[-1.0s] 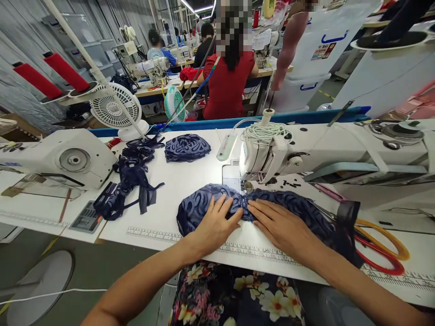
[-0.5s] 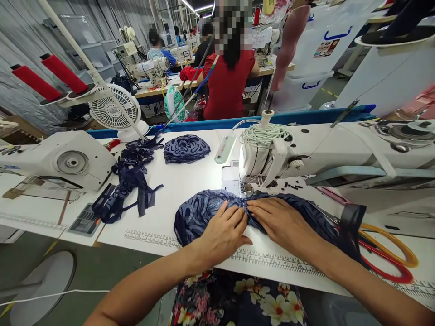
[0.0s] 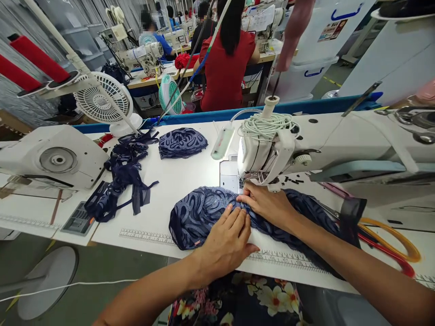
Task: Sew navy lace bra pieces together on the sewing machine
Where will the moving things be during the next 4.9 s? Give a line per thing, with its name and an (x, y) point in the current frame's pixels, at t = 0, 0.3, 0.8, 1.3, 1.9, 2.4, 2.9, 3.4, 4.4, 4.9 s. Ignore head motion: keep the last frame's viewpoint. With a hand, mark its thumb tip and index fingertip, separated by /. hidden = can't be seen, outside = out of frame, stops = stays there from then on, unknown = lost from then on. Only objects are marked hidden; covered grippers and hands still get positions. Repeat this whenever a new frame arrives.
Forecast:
navy lace bra with joined cups: (245, 212) (246, 212) (252, 221) (248, 227) (249, 249) (283, 259) (284, 261) (282, 255) (254, 211) (257, 214)
pink thread snips: (336, 190) (336, 190) (336, 190) (336, 190) (325, 181) (283, 254) (276, 252) (276, 252) (324, 188) (324, 188)
left hand: (260, 248)/(252, 217) (257, 241)/(251, 217) (239, 209)/(231, 209) (238, 225)/(229, 217) (246, 249)/(236, 244) (280, 262)/(271, 258) (283, 267)/(274, 264) (278, 261)/(272, 262) (241, 214)/(246, 204) (265, 255)/(256, 219)
right hand: (240, 196)/(246, 198) (250, 197)/(249, 198) (353, 220)/(340, 213) (408, 234)/(389, 228) (342, 188)/(344, 201) (289, 274)/(295, 280) (288, 274)/(293, 283) (286, 270)/(293, 281) (263, 223)/(251, 213) (256, 199)/(258, 203)

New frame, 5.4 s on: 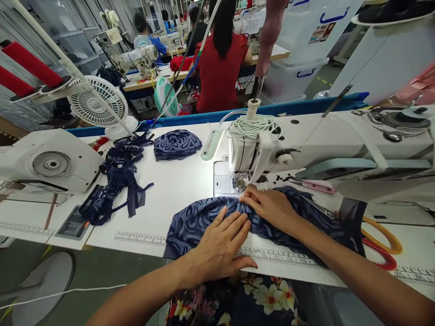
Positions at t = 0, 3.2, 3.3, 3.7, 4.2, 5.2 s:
navy lace bra cup piece: (177, 142) (177, 142) (177, 142) (177, 142) (178, 141) (200, 203)
right hand: (243, 197)/(247, 201) (227, 233)/(215, 238) (214, 232)/(204, 237) (216, 218)/(205, 225) (217, 214)/(208, 223) (229, 209)/(224, 205)

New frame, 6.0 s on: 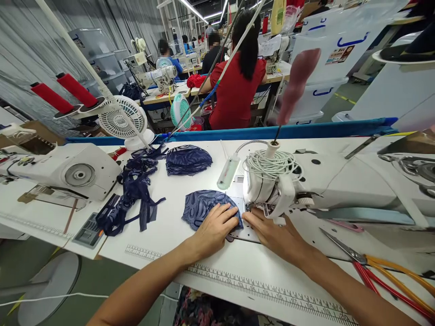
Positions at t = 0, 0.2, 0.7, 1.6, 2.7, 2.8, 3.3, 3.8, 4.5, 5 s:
navy lace bra cup piece: (209, 208) (215, 201) (215, 197) (218, 199) stops
left hand: (222, 225)/(239, 221) (229, 223)/(244, 218) (229, 214)/(244, 216) (250, 228)/(246, 233) (236, 211)/(237, 218) (236, 209)/(238, 215) (241, 216)/(241, 219) (240, 215)/(240, 219) (240, 215)/(239, 218) (237, 218)/(244, 220)
right hand: (257, 219)/(246, 218) (260, 229)/(248, 224) (262, 224)/(254, 220) (253, 231)/(254, 239) (264, 222)/(259, 223) (262, 225)/(253, 219) (261, 229)/(247, 221) (264, 224)/(255, 221) (263, 224)/(253, 220) (263, 224)/(252, 218)

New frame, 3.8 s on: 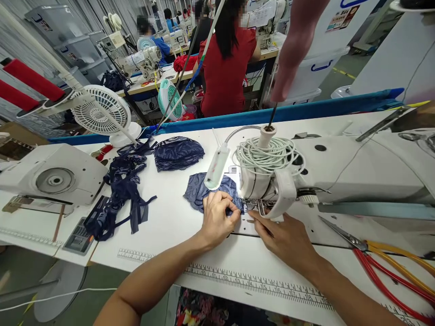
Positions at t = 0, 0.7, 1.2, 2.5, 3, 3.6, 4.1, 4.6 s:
left hand: (235, 209)/(235, 213) (235, 209)/(234, 213) (231, 213)/(239, 214) (228, 207)/(239, 203) (226, 207)/(238, 204) (221, 211)/(240, 204) (222, 216)/(241, 207) (224, 216)/(239, 205)
right hand: (260, 218)/(251, 215) (258, 218)/(249, 214) (259, 217)/(247, 212) (266, 215)/(260, 214) (263, 216)/(263, 217) (278, 213)/(268, 214) (273, 215)/(266, 216) (269, 216)/(267, 218)

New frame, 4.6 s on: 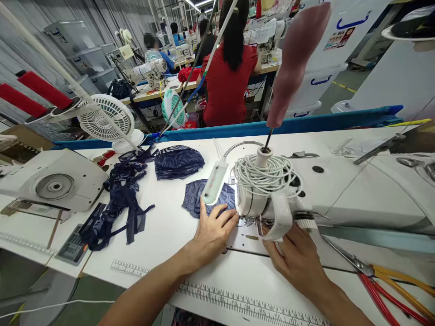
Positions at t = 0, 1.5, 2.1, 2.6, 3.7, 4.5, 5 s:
navy lace bra cup piece: (207, 198) (206, 204) (213, 239) (215, 241) (166, 286) (173, 261) (195, 280)
navy lace bra cup piece: (179, 160) (179, 160) (179, 160) (179, 160) (175, 161) (210, 226) (221, 243)
left hand: (222, 229)/(238, 218) (214, 222)/(222, 223) (235, 253)/(230, 256) (237, 254)/(231, 257) (161, 260)/(164, 266) (169, 231)/(172, 236) (194, 248)/(198, 253)
right hand: (268, 232)/(265, 235) (258, 231)/(254, 233) (241, 256)/(240, 259) (240, 259)/(238, 254) (177, 174)/(176, 170) (184, 214)/(187, 220) (232, 257)/(236, 265)

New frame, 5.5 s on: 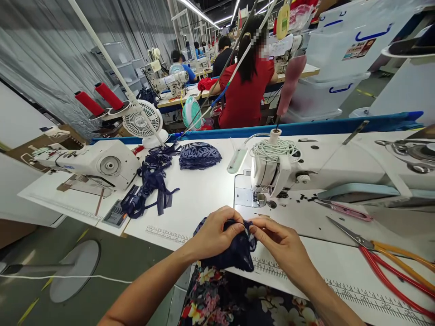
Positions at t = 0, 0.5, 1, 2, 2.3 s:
navy lace bra cup piece: (223, 246) (227, 246) (225, 247) (227, 235) (228, 235)
navy lace bra cup piece: (228, 248) (231, 248) (229, 249) (230, 233) (230, 233)
left hand: (243, 224)/(243, 228) (246, 225)/(246, 229) (245, 225)/(244, 226) (246, 203)/(247, 207) (247, 203)/(248, 207)
right hand: (250, 227)/(245, 225) (253, 232)/(247, 224) (253, 230)/(248, 231) (261, 204)/(262, 206) (269, 205)/(267, 210)

